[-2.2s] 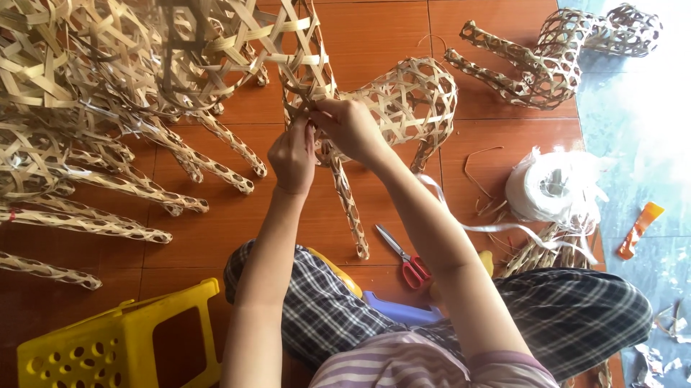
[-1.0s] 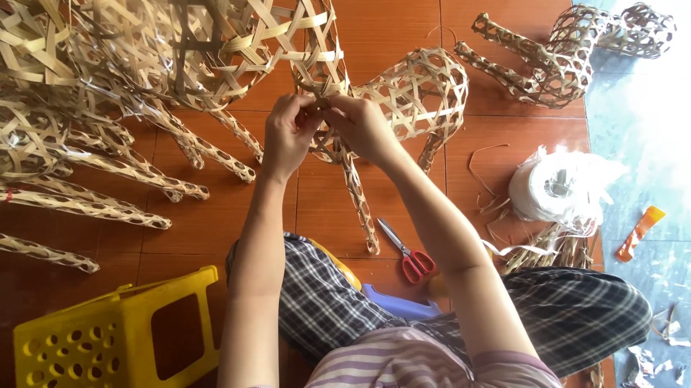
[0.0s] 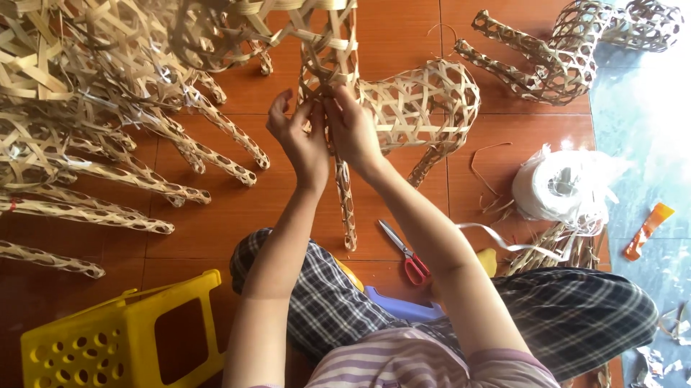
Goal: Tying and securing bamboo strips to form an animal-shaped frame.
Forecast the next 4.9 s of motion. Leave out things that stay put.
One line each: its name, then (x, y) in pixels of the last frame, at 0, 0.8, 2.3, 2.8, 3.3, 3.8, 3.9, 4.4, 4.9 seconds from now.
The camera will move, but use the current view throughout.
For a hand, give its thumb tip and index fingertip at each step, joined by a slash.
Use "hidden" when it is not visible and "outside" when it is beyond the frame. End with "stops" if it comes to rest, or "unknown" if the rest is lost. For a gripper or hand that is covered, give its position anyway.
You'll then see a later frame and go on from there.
woven bamboo animal frame: (362, 97) (362, 100) (364, 108) (366, 116) (367, 107) (361, 107) (362, 106) (346, 94) (341, 104)
white plastic tying string: (480, 227) (465, 225) (456, 211) (434, 205) (428, 202) (443, 191) (443, 191) (476, 226) (461, 209)
left hand: (321, 108)/(317, 101) (307, 101)/(311, 93) (318, 109)/(319, 108) (315, 129)/(317, 139) (326, 127)/(329, 138) (323, 121)/(332, 124) (323, 119)/(330, 125) (324, 118)/(323, 123) (331, 121)/(327, 122)
right hand: (330, 101)/(324, 93) (324, 106)/(322, 87) (332, 106)/(329, 98) (335, 121)/(338, 104) (345, 126)/(350, 97) (352, 137)/(356, 117) (362, 125)/(362, 123) (336, 120)/(344, 116) (334, 139)/(329, 133)

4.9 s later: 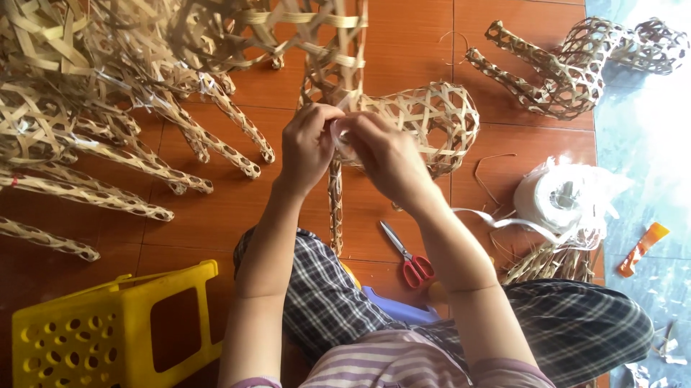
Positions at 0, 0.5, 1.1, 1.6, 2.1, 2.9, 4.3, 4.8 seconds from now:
woven bamboo animal frame: (356, 99) (368, 90) (370, 86) (367, 94) (374, 107) (378, 98) (377, 101) (365, 98)
white plastic tying string: (470, 212) (412, 195) (407, 191) (395, 198) (487, 205) (479, 203) (401, 222) (476, 171)
left hand: (345, 116)/(340, 116) (346, 121)/(339, 122) (353, 118)/(345, 121) (350, 134)/(342, 146) (345, 135)/(344, 140) (350, 132)/(347, 127) (342, 122)/(334, 120) (341, 127)/(342, 127)
right hand: (347, 134)/(343, 128) (351, 130)/(352, 125) (356, 119)/(359, 112) (382, 115)/(384, 121) (344, 144)/(349, 131) (349, 137)/(351, 140) (352, 129)/(346, 128) (364, 95)/(375, 96)

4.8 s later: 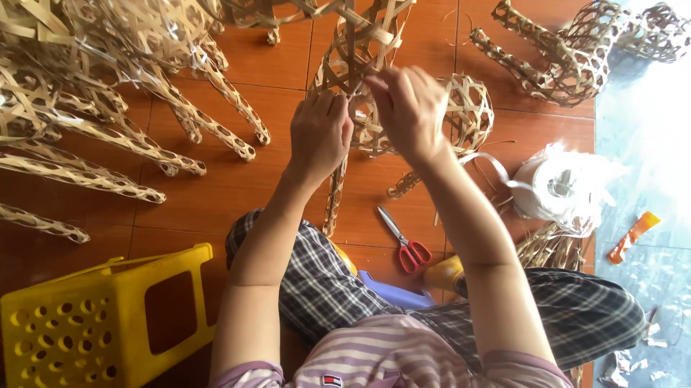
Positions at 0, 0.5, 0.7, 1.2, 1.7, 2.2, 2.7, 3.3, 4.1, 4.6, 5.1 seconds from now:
woven bamboo animal frame: (367, 81) (359, 98) (346, 89) (336, 87) (335, 93) (353, 95) (358, 98) (363, 95) (347, 86) (323, 68) (375, 67)
red-handled scissors: (404, 242) (404, 242) (404, 242) (400, 246) (376, 237) (334, 179) (326, 129) (409, 239) (393, 242) stops
white plastic tying string: (480, 157) (436, 189) (422, 185) (415, 185) (410, 177) (412, 178) (442, 178) (523, 223) (583, 257) stops
woven bamboo leg tube: hidden hidden hidden hidden hidden hidden hidden hidden (561, 344) (524, 361) outside
left hand: (341, 111)/(343, 111) (332, 101)/(330, 105) (314, 90)/(311, 92) (299, 83)/(297, 88) (293, 84)/(296, 94) (308, 90)/(313, 99) (310, 96)/(315, 105) (306, 98)/(303, 91) (290, 99)/(277, 91) (263, 90)/(252, 88) (343, 95)/(337, 84)
right hand: (367, 77)/(379, 78) (327, 181)/(319, 158) (378, 229)/(378, 221) (402, 260)/(406, 250) (378, 234)/(371, 238) (368, 193)/(349, 190) (327, 140)/(321, 147) (401, 251)/(406, 245) (553, 348)/(576, 355) (536, 338)/(549, 342) outside

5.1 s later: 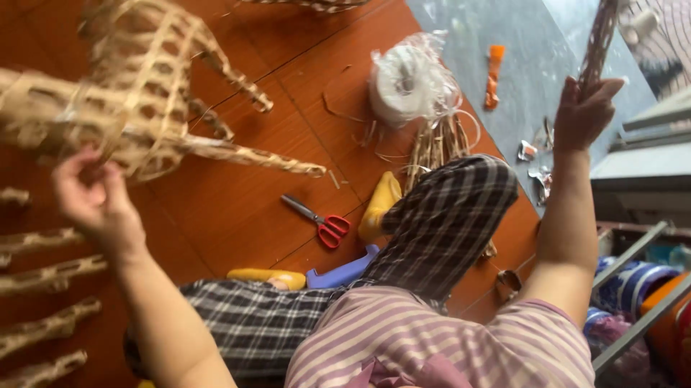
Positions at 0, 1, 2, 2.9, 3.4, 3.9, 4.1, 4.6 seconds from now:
woven bamboo animal frame: (119, 113) (172, 98) (316, 63) (289, 87) (291, 92) (266, 93) (269, 94) (272, 79)
woven bamboo leg tube: (597, 48) (252, 170) (199, 220) (215, 226) (214, 229) (238, 182) (241, 178) (240, 166)
left hand: (111, 165)/(94, 159) (165, 161)/(187, 159) (236, 164)/(240, 152) (246, 164)/(236, 159) (246, 159)/(247, 164) (241, 158)/(238, 157) (240, 151)/(253, 157) (257, 160)/(244, 151)
right hand: (572, 86)/(593, 85) (240, 163)/(240, 136) (333, 93)/(336, 96) (307, 119)/(305, 102) (309, 121)/(306, 112) (287, 121)/(292, 103) (290, 122)/(292, 108) (296, 105)/(303, 85)

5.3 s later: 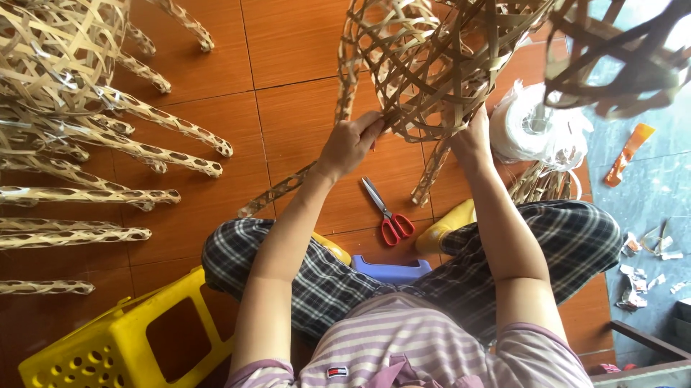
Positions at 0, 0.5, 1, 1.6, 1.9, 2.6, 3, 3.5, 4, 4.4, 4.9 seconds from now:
woven bamboo animal frame: (437, 70) (432, 72) (422, 80) (386, 107) (383, 111) (378, 105) (374, 76) (374, 49) (381, 47) (383, 81) (383, 102)
woven bamboo leg tube: (302, 178) (311, 185) (304, 185) (332, 152) (325, 156) (330, 147) (332, 130) (336, 125) (338, 125) (341, 124) (341, 117)
left hand: (382, 124)/(389, 122) (380, 119)/(385, 117) (387, 130)/(386, 135) (336, 111)/(349, 125) (343, 124)/(350, 125) (322, 104)/(341, 123) (327, 103)/(352, 114) (333, 102)/(340, 126) (334, 99)/(341, 123) (339, 104)/(351, 123) (332, 98)/(341, 120)
right hand: (446, 100)/(447, 99) (439, 103)/(439, 108) (437, 103)/(435, 102) (400, 91)/(401, 89) (410, 105)/(406, 108) (396, 101)/(394, 97) (383, 113)/(382, 84) outside outside (407, 61)/(412, 45) (414, 110)/(418, 97)

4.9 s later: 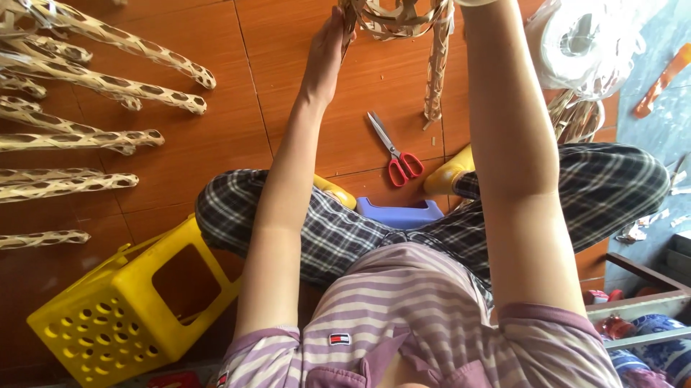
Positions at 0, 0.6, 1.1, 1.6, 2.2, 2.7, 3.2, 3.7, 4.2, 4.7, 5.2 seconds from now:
woven bamboo animal frame: (399, 16) (393, 13) (386, 14) (382, 15) (379, 15) outside outside outside outside outside outside
white plastic tying string: (599, 113) (599, 113) (599, 113) (599, 113) (599, 113) (599, 113) (599, 113) (621, 94) (619, 88) outside (471, 86)
woven bamboo leg tube: (348, 38) (337, 68) (332, 75) (337, 74) (329, 75) (344, 80) (365, 95) (375, 90) (366, 84) (375, 79) (333, 139)
left hand: (336, 13)/(347, 42) (331, 9)/(350, 37) (329, 10)/(347, 38) (326, 10)/(352, 30) (320, 10)/(336, 38) (332, 13)/(356, 18) (353, 18)/(362, 5) (350, 12)/(349, 11) (334, 17)/(333, 16) (352, 6)/outside (350, 66)/(339, 48)
right hand: (439, 26)/(445, 7) outside (441, 25)/outside (414, 54)/(411, 55) (415, 59)/outside outside (537, 39)/(531, 37) (604, 105)/(608, 96) (593, 107)/(604, 107) outside (356, 97)/(349, 90)

